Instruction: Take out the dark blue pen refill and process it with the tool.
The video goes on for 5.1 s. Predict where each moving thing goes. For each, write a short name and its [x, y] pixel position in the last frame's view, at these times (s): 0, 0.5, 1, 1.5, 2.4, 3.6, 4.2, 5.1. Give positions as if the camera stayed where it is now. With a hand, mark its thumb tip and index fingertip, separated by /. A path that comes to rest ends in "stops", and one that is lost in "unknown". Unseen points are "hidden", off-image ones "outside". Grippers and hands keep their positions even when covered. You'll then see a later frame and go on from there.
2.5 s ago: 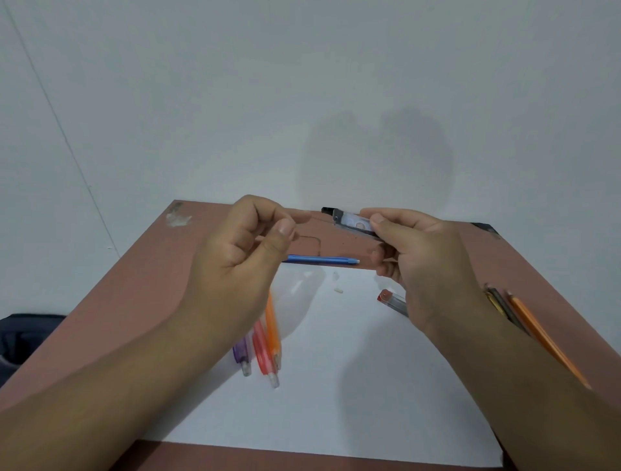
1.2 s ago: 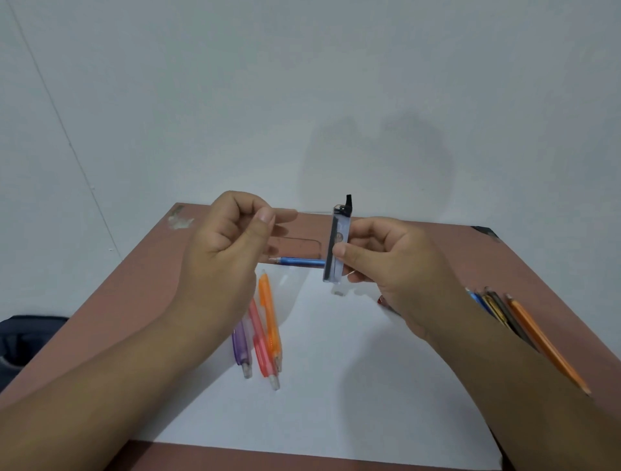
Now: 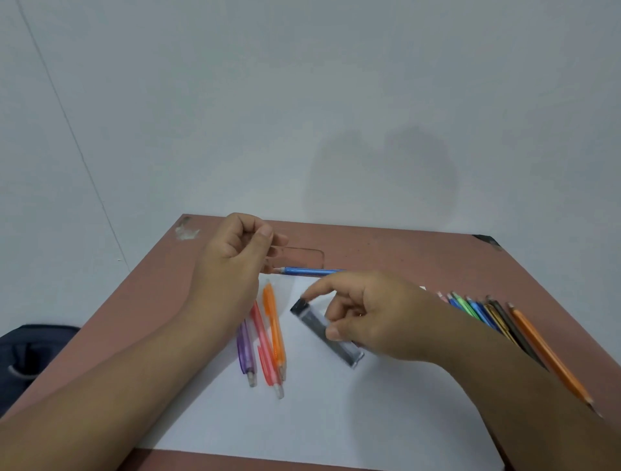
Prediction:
blue mechanical pencil: [312, 272] [312, 272] [320, 272] [311, 264] [318, 258] [319, 259] [305, 236] [303, 241]
thin pencil lead: hidden [336, 259] [343, 244] [353, 236] [383, 214] [355, 233] hidden hidden
tiny white pencil eraser: [342, 302] [342, 302] [342, 302] [342, 302] [342, 302] [342, 302] [342, 302] [348, 236]
left hand: [263, 227]/[272, 234] [305, 248]/[308, 252] [308, 269]/[317, 267] [292, 262]/[304, 266] [312, 261]/[322, 257] [314, 261]/[327, 258] [296, 251]/[306, 247] [280, 248]/[306, 239]
right hand: [327, 329]/[300, 303] [338, 265]/[334, 252] [353, 253]/[346, 255] [362, 242]/[356, 244] [357, 240]/[354, 228] [353, 240]/[347, 231] [357, 252]/[349, 247] [361, 240]/[355, 242]

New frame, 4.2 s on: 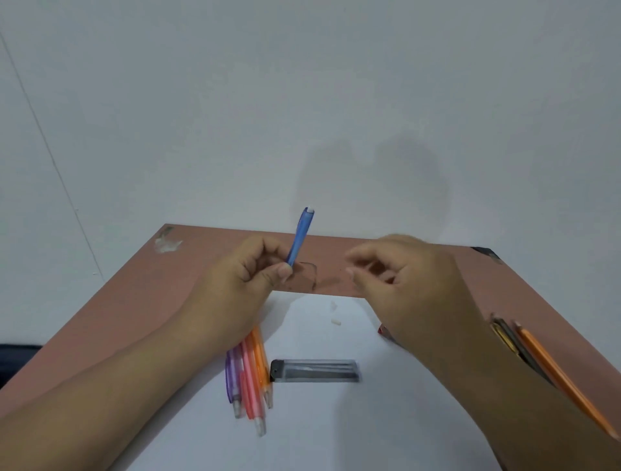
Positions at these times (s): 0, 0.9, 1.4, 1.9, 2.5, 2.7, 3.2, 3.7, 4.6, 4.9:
blue mechanical pencil: [296, 250] [294, 255] [297, 257] [304, 268] [305, 270] [294, 258] [284, 257] [290, 258] [330, 265] [406, 267]
tiny white pencil eraser: [337, 321] [344, 250] [344, 251] [348, 278] hidden hidden hidden hidden hidden hidden
small clear pencil cap: [333, 306] [333, 306] [333, 306] [333, 306] hidden hidden hidden [340, 257] [430, 234] [465, 225]
left hand: [285, 266]/[296, 262] [268, 262]/[296, 253] [270, 265]/[298, 257] [256, 265]/[296, 256] [260, 266]/[294, 255] [257, 257]/[285, 251] [256, 256]/[277, 252] [262, 258]/[285, 253] [311, 289]/[330, 265] [348, 276]/[364, 292]
right hand: [353, 267]/[345, 261] [358, 254]/[351, 257] [359, 256]/[352, 259] [361, 267]/[358, 285] [356, 273]/[352, 285] [340, 277]/[343, 267] [351, 264]/[343, 264] [344, 259]/[341, 253] [377, 225]/[348, 242] [463, 211]/[443, 231]

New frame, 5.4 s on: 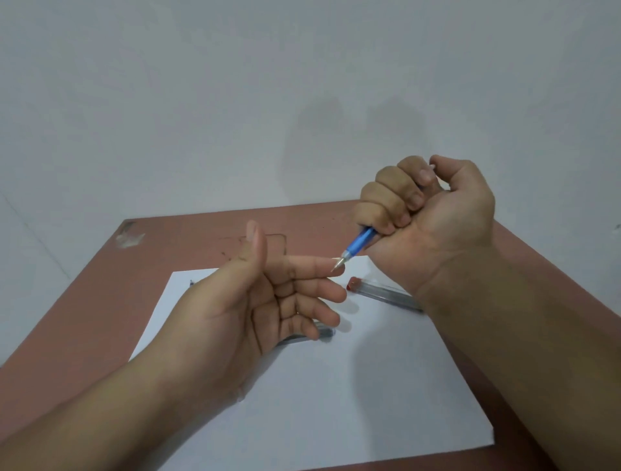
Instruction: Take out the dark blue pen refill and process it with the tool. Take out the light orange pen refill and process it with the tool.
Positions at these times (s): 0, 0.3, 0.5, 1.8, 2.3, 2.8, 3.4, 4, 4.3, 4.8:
blue mechanical pencil: [370, 232] [372, 231] [376, 230] [378, 227] [376, 228] [365, 232] [341, 188] [551, 228] [588, 275] [568, 293]
small clear pencil cap: [424, 165] [434, 167] [440, 165] [442, 162] hidden hidden [373, 130] hidden hidden hidden
left hand: [255, 227]/[340, 273] [257, 226]/[340, 271] [257, 225]/[343, 270] [259, 238]/[338, 276] [301, 284]/[334, 271] [314, 284]/[326, 272] [308, 269]/[311, 273] [413, 313]/[410, 284] [488, 323]/[467, 285] [477, 321]/[454, 295]
right hand: [423, 162]/[425, 187] [425, 162]/[426, 188] [430, 161]/[432, 189] [435, 155]/[435, 184] [431, 159]/[433, 188] [423, 170]/[425, 194] [344, 167]/[310, 175] [472, 208]/[469, 198] [549, 261]/[534, 262] [513, 276]/[505, 283]

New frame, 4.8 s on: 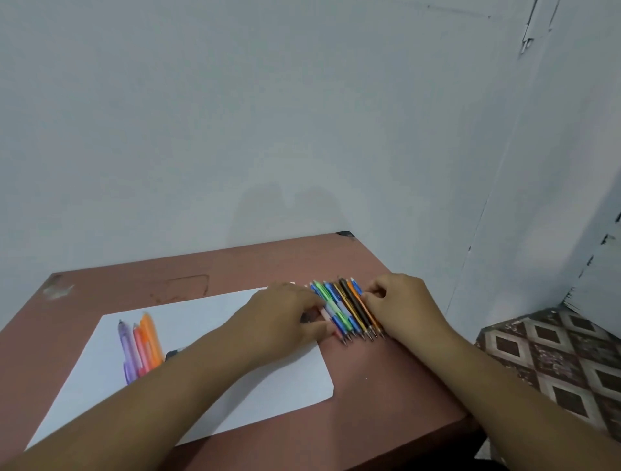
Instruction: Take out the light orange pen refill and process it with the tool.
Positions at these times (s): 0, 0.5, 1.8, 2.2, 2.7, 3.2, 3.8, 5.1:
blue mechanical pencil: [362, 293] hidden [324, 299] stops
light orange mechanical pencil: [151, 340] [151, 340] [161, 331] [176, 295] [168, 277] [141, 281] [135, 289] [142, 288]
purple mechanical pencil: [128, 353] [128, 353] [104, 366] [65, 368] stops
pinkish red mechanical pencil: [142, 350] [142, 350] [132, 369] stops
small clear pencil cap: hidden hidden hidden hidden [218, 263] hidden hidden [225, 297]
tiny white pencil eraser: hidden hidden hidden hidden hidden [198, 268] [199, 278] [227, 308]
left hand: [334, 321]/[326, 307] [231, 309]/[236, 293] [130, 340]/[160, 323] [170, 295]/[179, 286] [172, 289]/[182, 281] [142, 291]/[152, 291] [148, 296]/[154, 293] [157, 297]/[168, 290]
right hand: [366, 289]/[362, 295] [324, 286]/[324, 297] [192, 306]/[187, 316] [208, 281]/[209, 289] [217, 263]/[210, 259] [231, 286]/[222, 290] [229, 295]/[220, 296] [230, 297]/[230, 298]

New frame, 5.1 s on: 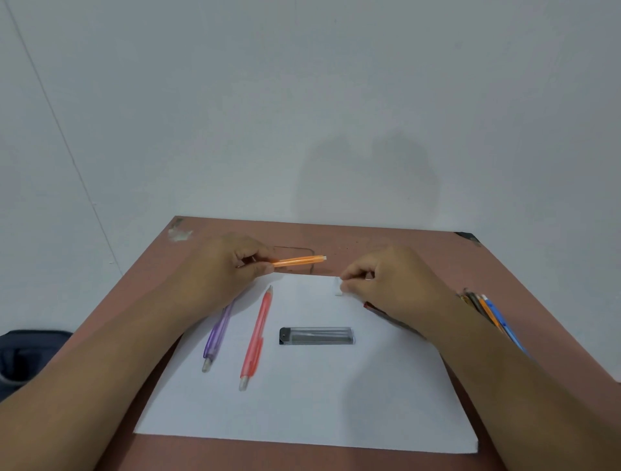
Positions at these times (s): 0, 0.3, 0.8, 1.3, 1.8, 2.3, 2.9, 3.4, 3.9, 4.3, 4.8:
clear lead case with black cap: [316, 336] [316, 336] [316, 336] [316, 336] [315, 336] [321, 281] [325, 272] [329, 270] [335, 267] [340, 261] [338, 257]
light orange mechanical pencil: [287, 262] [301, 261] [309, 259] [312, 273] [336, 277] stops
left hand: [272, 265]/[284, 261] [286, 265]/[302, 257] [286, 262]/[301, 255] [283, 270]/[294, 263] [280, 255]/[287, 256] [302, 279]/[309, 259] [304, 268]/[317, 247] [294, 254]/[318, 242] [305, 271]/[322, 271] [302, 270]/[318, 267] [302, 265]/[318, 263]
right hand: [343, 283]/[343, 285] [343, 255]/[336, 259] [351, 254]/[345, 254] [356, 272]/[346, 277] [314, 344]/[311, 320] [330, 294]/[333, 286] [335, 278]/[322, 272] [341, 269]/[323, 260] [365, 262]/[329, 256] [355, 252]/[330, 213] [363, 252]/[330, 226]

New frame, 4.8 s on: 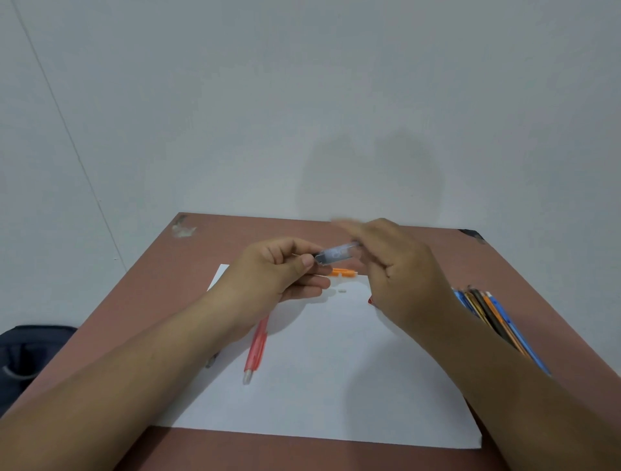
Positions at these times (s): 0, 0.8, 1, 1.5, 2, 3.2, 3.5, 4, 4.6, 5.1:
left hand: [306, 260]/[322, 259] [300, 241]/[321, 252] stops
right hand: [367, 248]/[334, 221] [367, 242]/[337, 208] [371, 249]/[330, 225] [373, 250]/[331, 227] [361, 242]/[351, 190] [370, 253]/[327, 229] [372, 256]/[327, 234] [366, 246]/[336, 210] [367, 250]/[331, 225] [368, 249]/[337, 217]

